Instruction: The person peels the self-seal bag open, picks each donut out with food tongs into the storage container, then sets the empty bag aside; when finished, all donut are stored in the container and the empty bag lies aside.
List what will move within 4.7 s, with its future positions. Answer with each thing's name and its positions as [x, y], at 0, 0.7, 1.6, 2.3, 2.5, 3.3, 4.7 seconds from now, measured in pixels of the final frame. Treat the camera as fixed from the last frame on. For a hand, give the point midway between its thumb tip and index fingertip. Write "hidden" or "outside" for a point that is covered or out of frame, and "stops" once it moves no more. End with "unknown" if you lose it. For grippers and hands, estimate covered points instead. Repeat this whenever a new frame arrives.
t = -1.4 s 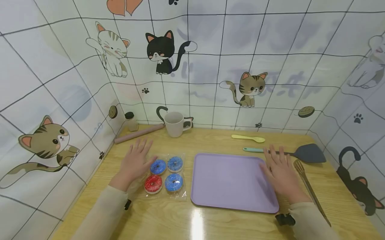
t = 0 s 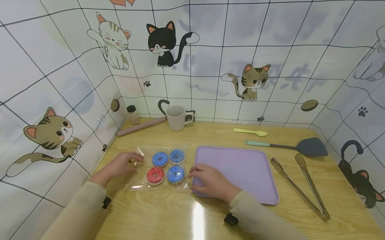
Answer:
right hand: [191, 183] [184, 188] [187, 184] [195, 182] [194, 179] [182, 167] [195, 168]

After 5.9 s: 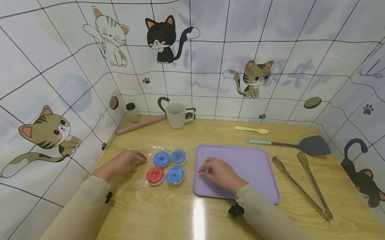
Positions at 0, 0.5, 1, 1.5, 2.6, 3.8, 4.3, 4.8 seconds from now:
left hand: [144, 166] [143, 164] [160, 159] [167, 162] [161, 155] stops
right hand: [202, 175] [203, 172] [196, 168] [197, 169] [197, 170] [260, 169] [298, 173] [310, 179]

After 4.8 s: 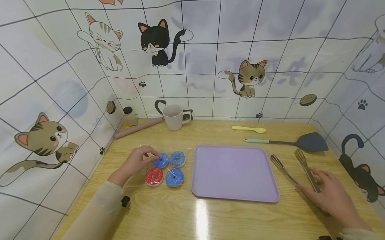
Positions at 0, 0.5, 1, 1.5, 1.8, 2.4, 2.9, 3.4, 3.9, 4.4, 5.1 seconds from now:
metal food tongs: [301, 181] [304, 181] [298, 175] [267, 170] [250, 169] [224, 166] [210, 164] [210, 168] [213, 174] [207, 163] [203, 162]
right hand: [307, 176] [308, 179] [299, 175] [271, 171] [254, 171] [227, 168] [216, 165] [217, 171] [220, 176] [213, 165] [209, 163]

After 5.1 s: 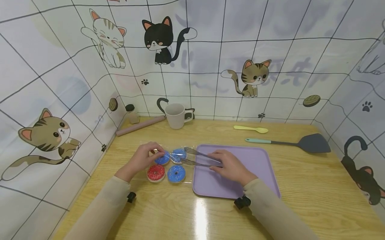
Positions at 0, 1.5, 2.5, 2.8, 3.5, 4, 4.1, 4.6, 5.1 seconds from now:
metal food tongs: [206, 161] [255, 169] [283, 172] [282, 172] [235, 164] [221, 162] [219, 163] [210, 167] [207, 171]
blue donut with dark sprinkles: [179, 155] [222, 156] [250, 156] stops
right hand: [210, 162] [260, 172] [288, 175] [283, 173] [240, 167] [224, 165] [222, 165] [216, 169] [211, 171]

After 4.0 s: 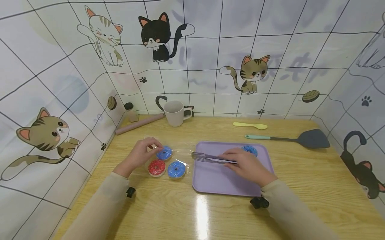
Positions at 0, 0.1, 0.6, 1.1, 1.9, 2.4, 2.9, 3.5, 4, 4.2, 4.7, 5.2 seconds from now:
metal food tongs: [220, 159] [218, 160] [209, 164] [206, 168] [204, 169] [213, 167] [231, 165] [247, 161] [249, 162] [249, 162] [232, 164] [213, 163]
blue frosted donut: [176, 170] [176, 170] [176, 170] [176, 170] [173, 171] [183, 166] [199, 160] [217, 151] stops
right hand: [223, 162] [221, 162] [215, 166] [211, 169] [208, 169] [218, 168] [235, 167] [252, 163] [254, 164] [254, 163] [237, 166] [217, 165]

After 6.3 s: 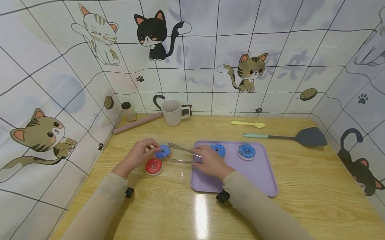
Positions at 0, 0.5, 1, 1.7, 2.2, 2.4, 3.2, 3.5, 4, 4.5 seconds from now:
metal food tongs: [191, 157] [190, 157] [198, 161] [232, 170] [262, 172] [270, 174] [292, 181] [294, 182] [286, 179] [247, 163]
blue frosted donut: [162, 151] [162, 152] [168, 155] [198, 160] [226, 162] [233, 164] [252, 171] stops
right hand: [193, 157] [192, 158] [201, 162] [235, 171] [266, 175] [274, 177] [297, 184] [298, 185] [291, 181] [254, 167]

